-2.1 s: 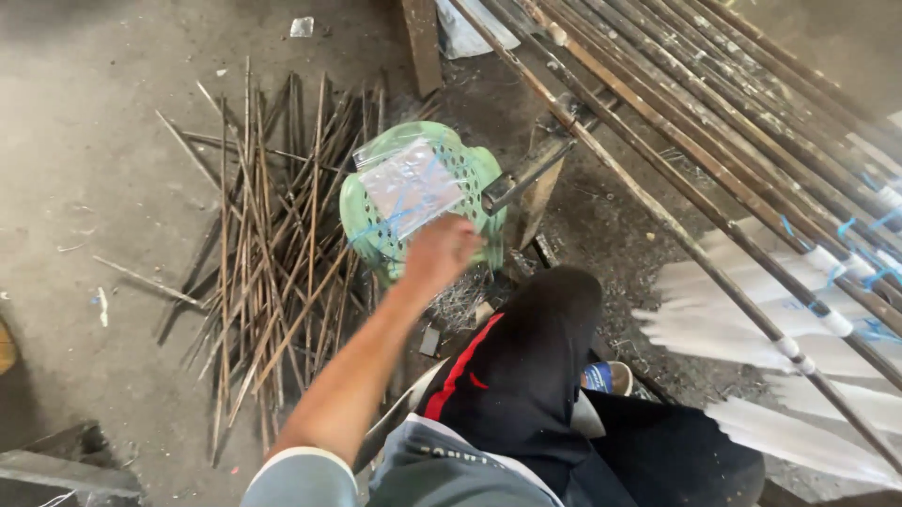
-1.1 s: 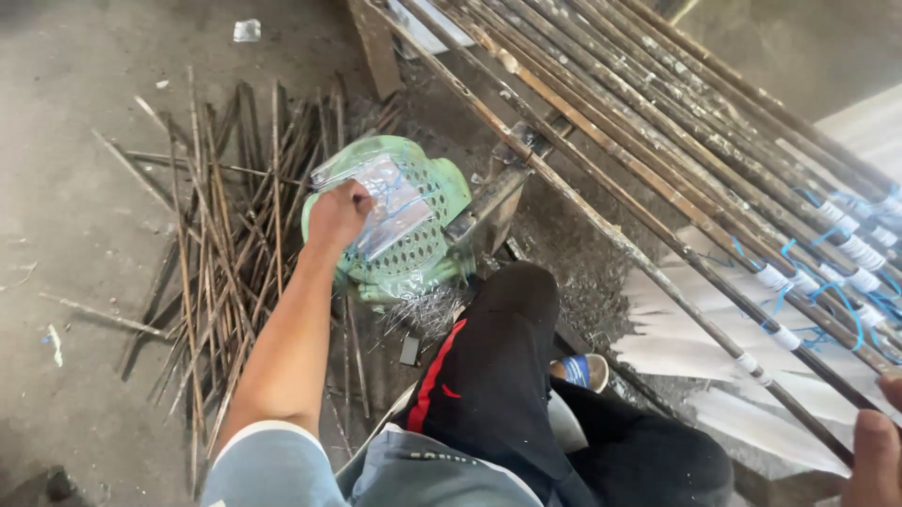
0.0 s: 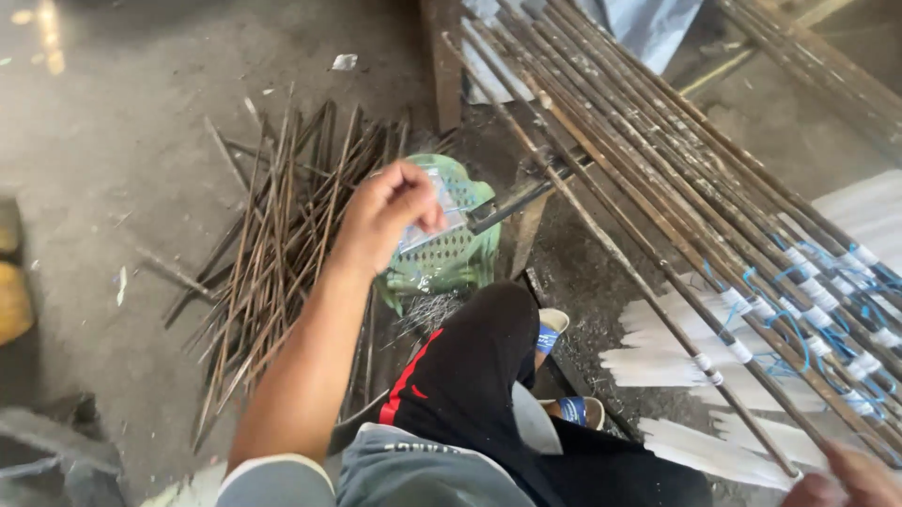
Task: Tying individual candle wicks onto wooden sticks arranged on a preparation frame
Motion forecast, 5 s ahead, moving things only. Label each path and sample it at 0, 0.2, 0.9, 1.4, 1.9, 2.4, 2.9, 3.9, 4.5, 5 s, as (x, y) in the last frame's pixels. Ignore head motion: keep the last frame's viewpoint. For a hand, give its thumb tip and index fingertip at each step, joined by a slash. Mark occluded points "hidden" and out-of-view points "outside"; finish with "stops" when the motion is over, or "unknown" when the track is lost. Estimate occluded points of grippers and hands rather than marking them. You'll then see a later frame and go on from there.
short blue string: (430, 204) (539, 336) (662, 403) (681, 430) (717, 449) (710, 334) (676, 315) (684, 330) (695, 363) (699, 371)
bundle of white candles: (653, 366) (653, 366) (653, 366) (653, 366) (653, 366) (653, 366) (653, 366) (653, 366) (663, 384) (666, 408)
left hand: (435, 194)/(432, 201) (541, 313)/(538, 314) (616, 387)/(609, 387) (688, 453)/(700, 426) (690, 406)/(685, 409) (699, 289)/(682, 289) (691, 278)/(673, 280) (692, 278)/(672, 280) (691, 333)/(676, 336) (695, 347)/(685, 351)
right hand: (806, 466)/(815, 438) (613, 414)/(594, 379) (710, 421)/(697, 415) (695, 441)/(691, 438) (755, 493)/(750, 488) (735, 385)/(733, 386) (695, 345)/(695, 347) (717, 361)/(730, 381) (710, 369)/(710, 387) (718, 368)/(715, 387)

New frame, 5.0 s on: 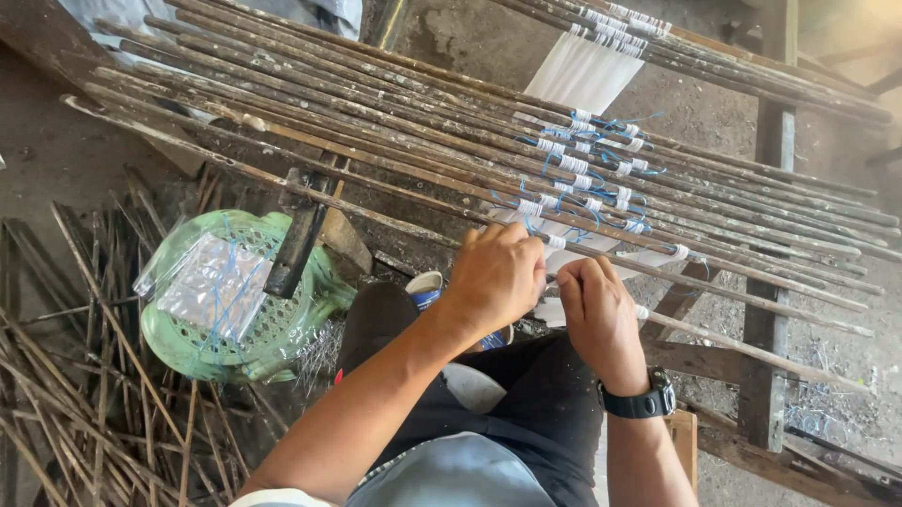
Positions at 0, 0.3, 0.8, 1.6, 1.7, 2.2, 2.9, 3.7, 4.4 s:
short blue string: (550, 282) (553, 283) (555, 282) (552, 272) (554, 270) (554, 273) (580, 284) (672, 307) (687, 315)
bundle of white candles: (547, 310) (552, 312) (551, 312) (546, 285) (547, 283) (537, 285) (521, 288) (607, 330) (618, 330)
left hand: (536, 267)/(532, 273) (541, 277)/(540, 283) (548, 281)/(541, 283) (542, 287)/(534, 284) (542, 289)/(534, 284) (546, 283)/(537, 283) (507, 274)/(498, 280) (673, 314)/(662, 304) (675, 318)/(664, 320)
right hand: (560, 271)/(567, 283) (563, 274)/(568, 284) (562, 275)/(567, 286) (567, 288)/(564, 275) (567, 290)/(568, 275) (557, 273)/(570, 278) (633, 286)/(621, 301) (695, 302)/(676, 323) (737, 301)/(692, 308)

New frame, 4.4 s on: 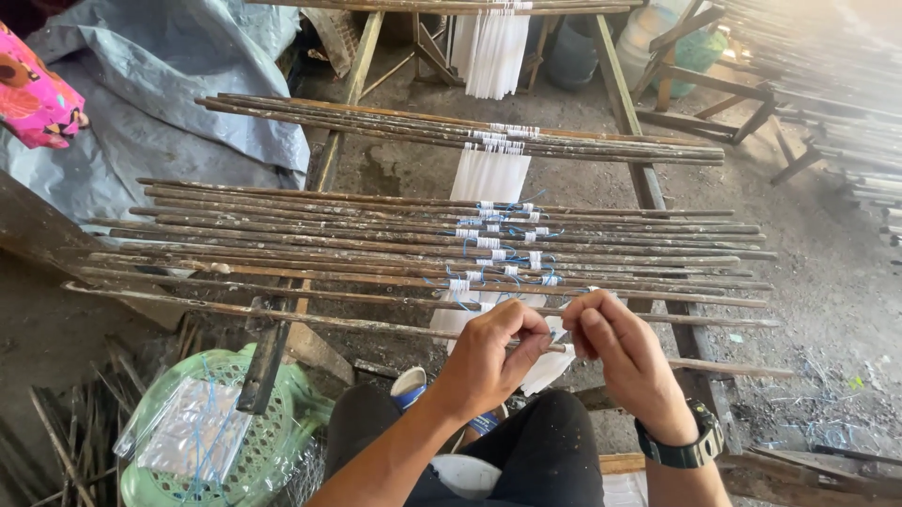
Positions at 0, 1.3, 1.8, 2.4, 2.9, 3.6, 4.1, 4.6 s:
short blue string: (558, 332) (548, 335) (550, 336) (555, 341) (555, 345) (542, 345) (530, 341) (540, 346)
bundle of white candles: (544, 366) (535, 370) (543, 367) (545, 367) (542, 369) (532, 373) (528, 376) (537, 372)
left hand: (548, 336)/(543, 341) (534, 326)/(529, 329) (552, 336)/(542, 338) (553, 340)/(544, 342) (552, 342)/(541, 344) (542, 353)/(527, 329) (538, 347)/(521, 337) (543, 355)/(540, 338)
right hand: (587, 313)/(566, 327) (564, 328)/(560, 338) (563, 331)/(560, 337) (567, 338)/(565, 343) (566, 341)/(561, 353) (556, 351)/(545, 342) (545, 356)/(534, 347) (554, 340)/(554, 348)

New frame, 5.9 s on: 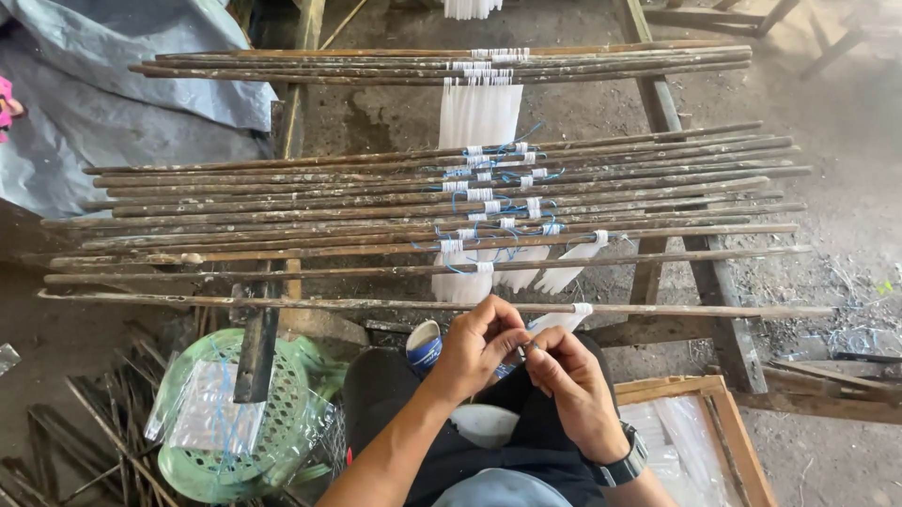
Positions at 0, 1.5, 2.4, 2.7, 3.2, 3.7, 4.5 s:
short blue string: (521, 348) (516, 320) (518, 319) (520, 319) (542, 332) (534, 332) (537, 314)
bundle of white candles: (510, 352) (509, 342) (514, 340) (514, 343) (476, 324) (425, 342) (420, 344)
left hand: (529, 333)/(519, 330) (513, 309)/(512, 326) (515, 312)/(514, 324) (514, 318)/(516, 321) (529, 351)/(537, 327) (519, 328)/(513, 337) (511, 333)/(510, 337)
right hand: (537, 352)/(535, 362) (524, 323)/(525, 322) (524, 326)/(526, 326) (530, 325)/(530, 327) (560, 338)/(556, 343) (566, 337)/(561, 344) (581, 313)/(577, 320)

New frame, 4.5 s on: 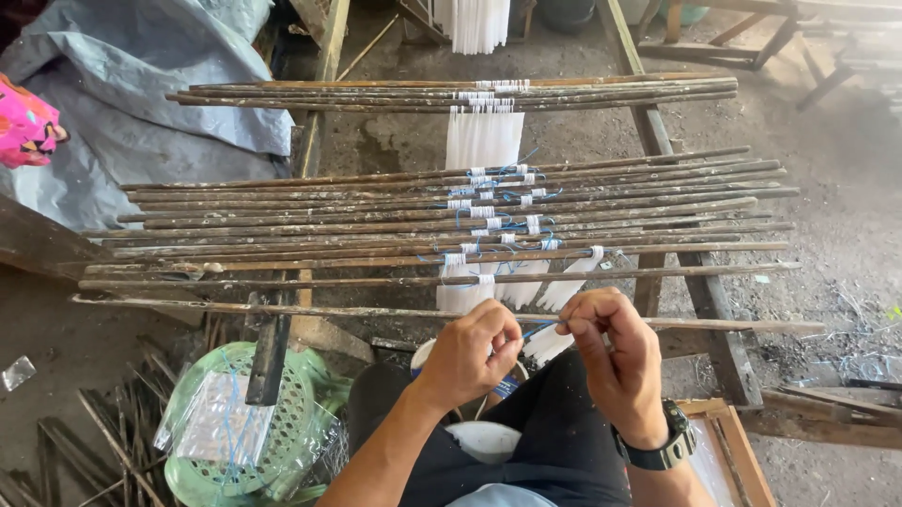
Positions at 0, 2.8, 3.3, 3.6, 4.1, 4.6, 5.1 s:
short blue string: (540, 327) (453, 316) stops
short blue string: hidden (250, 395) (213, 410) (162, 433) (482, 419) (515, 425) (552, 378)
bundle of white candles: (427, 352) (484, 331) stops
left hand: (514, 342)/(513, 345) (252, 380)/(247, 393) (211, 397)/(218, 394) (144, 425)/(147, 432) (470, 455)/(467, 442) (469, 460)/(452, 468) (544, 393)/(547, 350)

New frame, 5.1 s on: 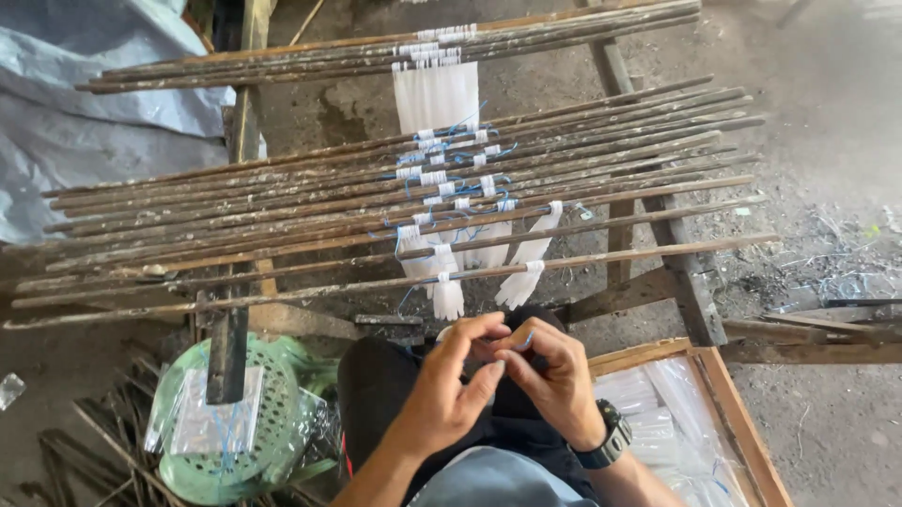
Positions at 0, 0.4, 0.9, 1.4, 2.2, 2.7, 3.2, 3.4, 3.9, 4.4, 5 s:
short blue string: (507, 348) (512, 356) (528, 268) (514, 270) (531, 270) (549, 267) (553, 267) (553, 268) (542, 269) (557, 253) (629, 240)
bundle of white candles: (520, 286) (520, 286) (520, 286) (508, 294) (524, 292) (537, 298) (536, 293) (537, 296) (535, 295) (546, 299) hidden
left hand: (498, 365)/(500, 320) (507, 362)/(503, 357) (496, 268)/(489, 278) (497, 266)/(494, 267) (504, 268)/(500, 272) (538, 265)/(518, 272) (545, 262)/(528, 271) (552, 268)/(534, 270) (525, 282)/(530, 261) (509, 254)/(505, 257) (632, 259)/(624, 264)
right hand: (500, 353)/(509, 360) (521, 348)/(522, 356) (560, 264)/(563, 262) (525, 275)/(546, 266) (559, 257)/(575, 263) (557, 260)/(569, 266) (558, 261)/(566, 267) (558, 264)/(565, 268) (552, 258)/(566, 267) (617, 236)/(626, 243) (653, 247)/(647, 253)

